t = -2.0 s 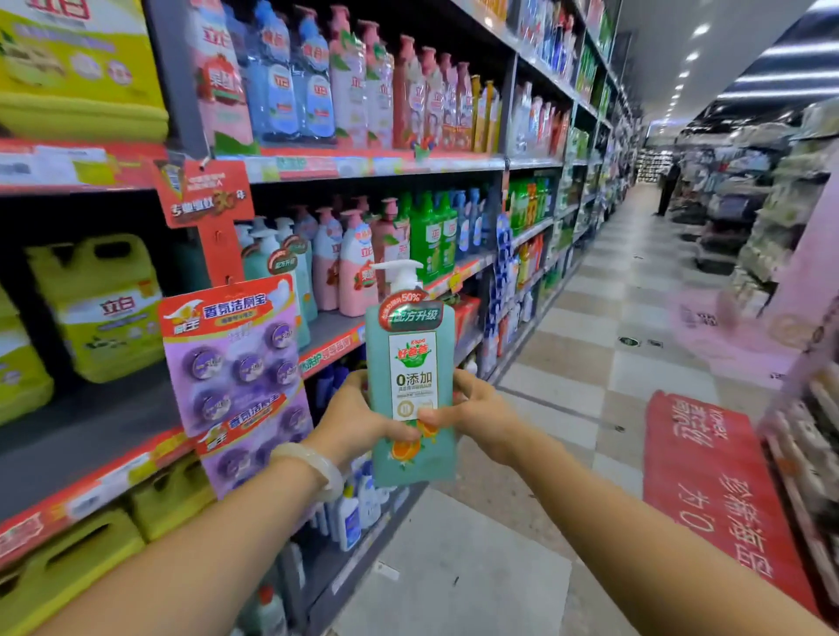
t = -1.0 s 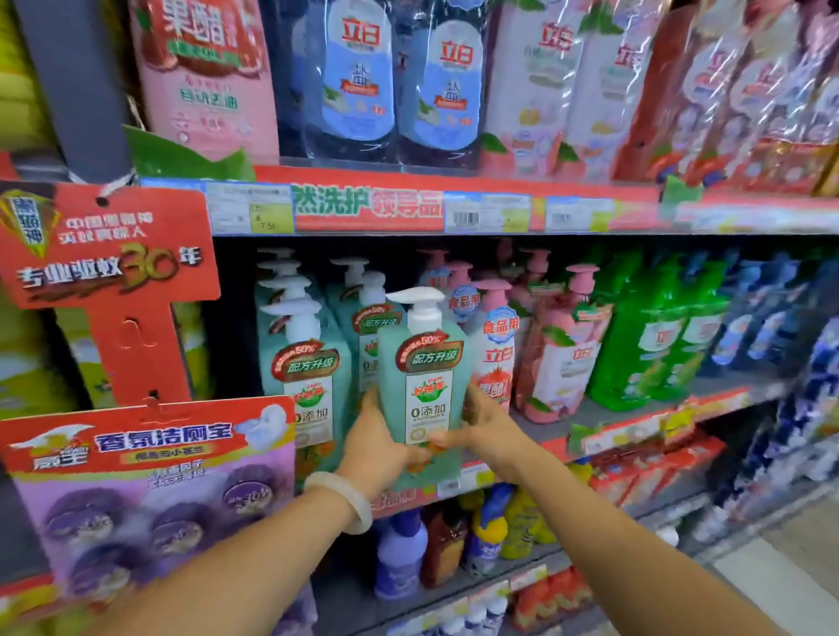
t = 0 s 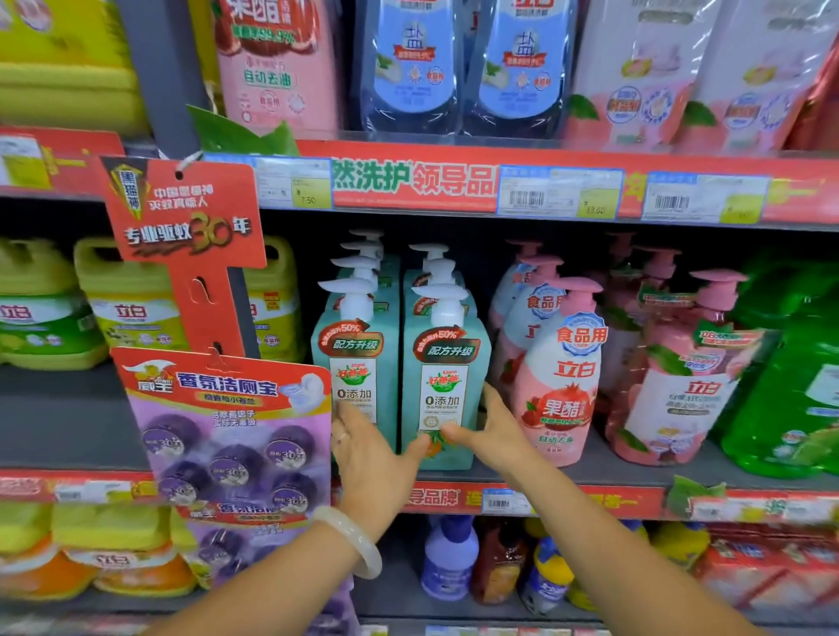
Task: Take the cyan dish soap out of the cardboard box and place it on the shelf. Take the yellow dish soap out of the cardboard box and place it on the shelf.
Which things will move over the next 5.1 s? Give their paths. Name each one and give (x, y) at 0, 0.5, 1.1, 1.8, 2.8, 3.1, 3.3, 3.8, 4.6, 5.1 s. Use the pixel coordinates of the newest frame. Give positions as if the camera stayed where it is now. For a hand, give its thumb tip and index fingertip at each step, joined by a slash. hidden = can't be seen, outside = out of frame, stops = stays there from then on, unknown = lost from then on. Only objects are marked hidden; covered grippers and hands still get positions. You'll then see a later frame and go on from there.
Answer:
left hand: (429, 435)/(344, 394) (411, 421)/(338, 411) (386, 432)/(330, 393) (390, 439)/(332, 412) outside unknown
right hand: (441, 431)/(462, 382) (426, 429)/(455, 383) (425, 425)/(458, 380) (426, 439)/(459, 392) outside outside unknown

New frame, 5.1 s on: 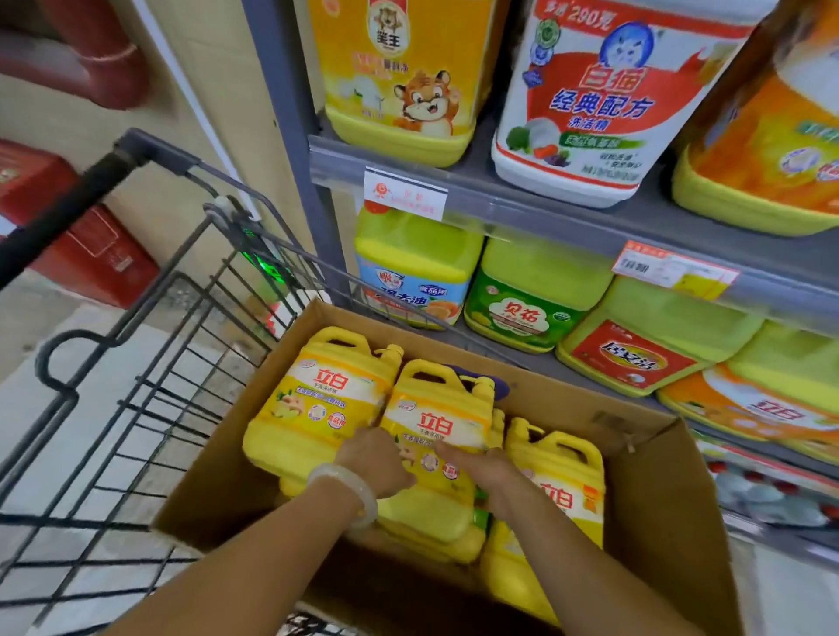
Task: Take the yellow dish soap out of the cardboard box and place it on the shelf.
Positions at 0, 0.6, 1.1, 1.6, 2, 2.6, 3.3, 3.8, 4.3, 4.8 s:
yellow dish soap jug: (433, 449) (452, 482) outside hidden hidden outside outside outside stops
left hand: (416, 467)/(384, 438) (461, 526)/(405, 482) outside/(693, 524) outside outside outside outside outside outside (653, 516)/(592, 458)
right hand: (432, 445)/(457, 449) (451, 477)/(477, 468) outside/(831, 533) outside outside outside outside outside outside (756, 521)/(717, 454)

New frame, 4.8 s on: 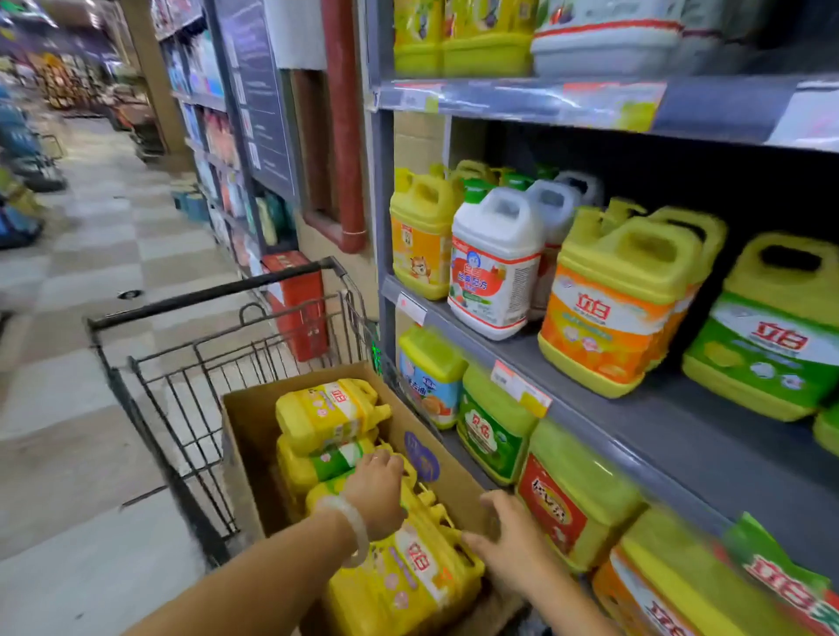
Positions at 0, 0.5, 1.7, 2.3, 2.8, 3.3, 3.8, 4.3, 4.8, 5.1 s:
yellow dish soap jug: (328, 413) (332, 416) (365, 460) outside outside outside outside outside stops
left hand: (407, 502)/(398, 454) (308, 424)/(301, 403) (334, 445)/(345, 437) outside outside outside outside outside outside outside/(434, 573)
right hand: (455, 531)/(471, 495) (322, 463)/(340, 465) (349, 467)/(382, 468) outside outside outside outside outside outside outside/(499, 606)

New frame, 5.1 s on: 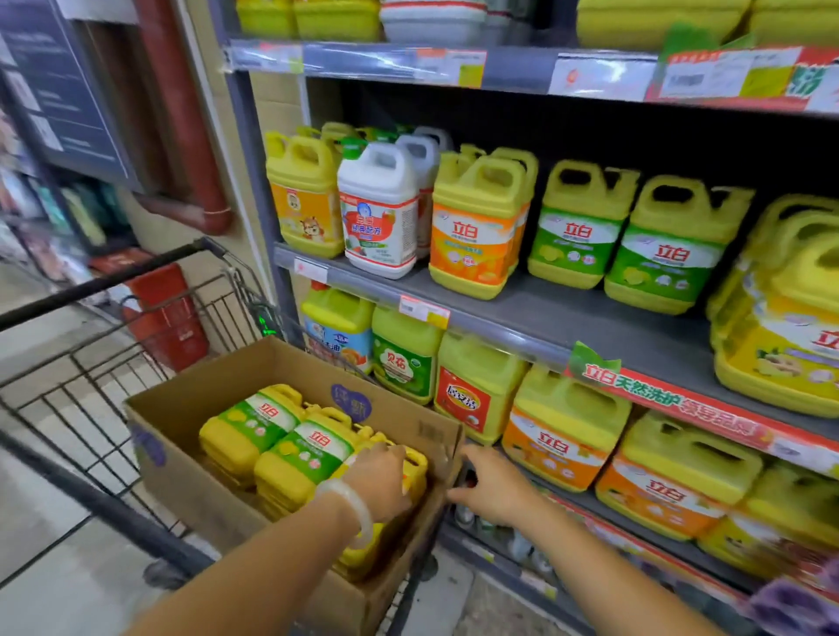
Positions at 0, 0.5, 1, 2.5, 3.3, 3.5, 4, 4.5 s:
yellow dish soap jug: (378, 505) (363, 501) (374, 519) (497, 441) (798, 519) (795, 446) outside outside
left hand: (410, 496)/(399, 454) (321, 474)/(311, 451) (345, 488)/(337, 490) (453, 459)/(467, 423) outside/(799, 496) outside/(796, 419) outside outside
right hand: (439, 487)/(452, 451) (343, 473)/(380, 463) (352, 482)/(390, 507) (474, 478)/(521, 448) outside outside outside outside

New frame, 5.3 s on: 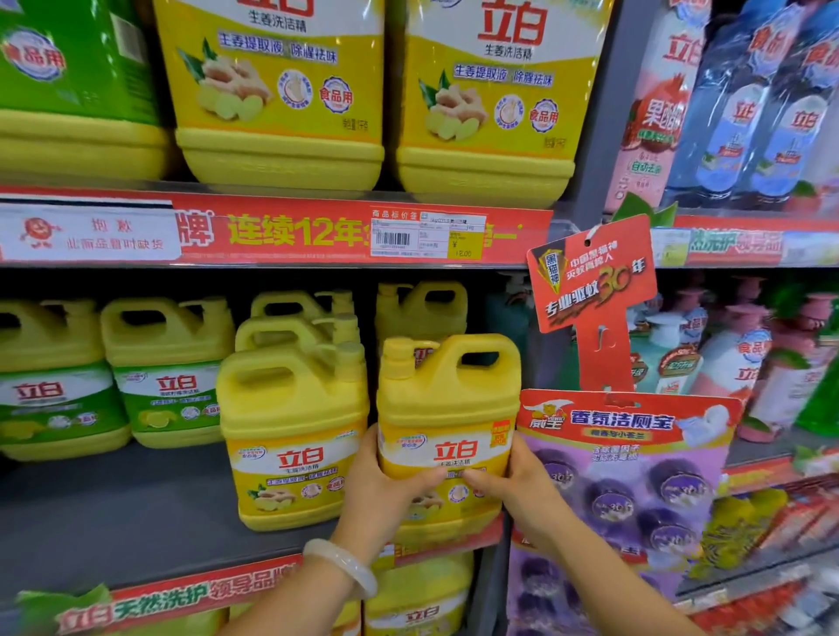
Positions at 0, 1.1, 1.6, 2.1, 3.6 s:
yellow dish soap jug: (446, 439) (439, 416) (440, 403) (439, 371) (442, 376)
left hand: (443, 479)/(411, 431) (443, 472)/(398, 411) (434, 464)/(379, 417) (435, 423)/(387, 390) outside/(328, 581)
right hand: (456, 479)/(469, 435) (448, 449)/(475, 405) (445, 445)/(482, 406) (439, 411)/(482, 380) (348, 606)/(357, 534)

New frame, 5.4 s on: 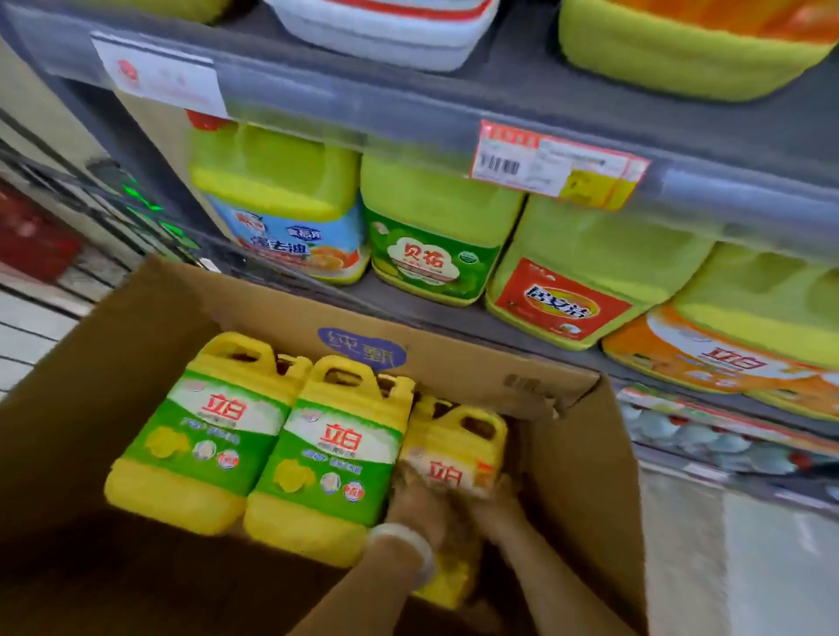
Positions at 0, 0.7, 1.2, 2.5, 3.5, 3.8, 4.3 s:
yellow dish soap jug: (446, 488) (461, 517) (480, 516) hidden hidden hidden outside
left hand: (439, 492)/(409, 460) (461, 534)/(425, 504) (505, 556)/(437, 497) unknown
right hand: (437, 489)/(464, 474) (433, 498)/(480, 487) (468, 507)/(530, 469) unknown

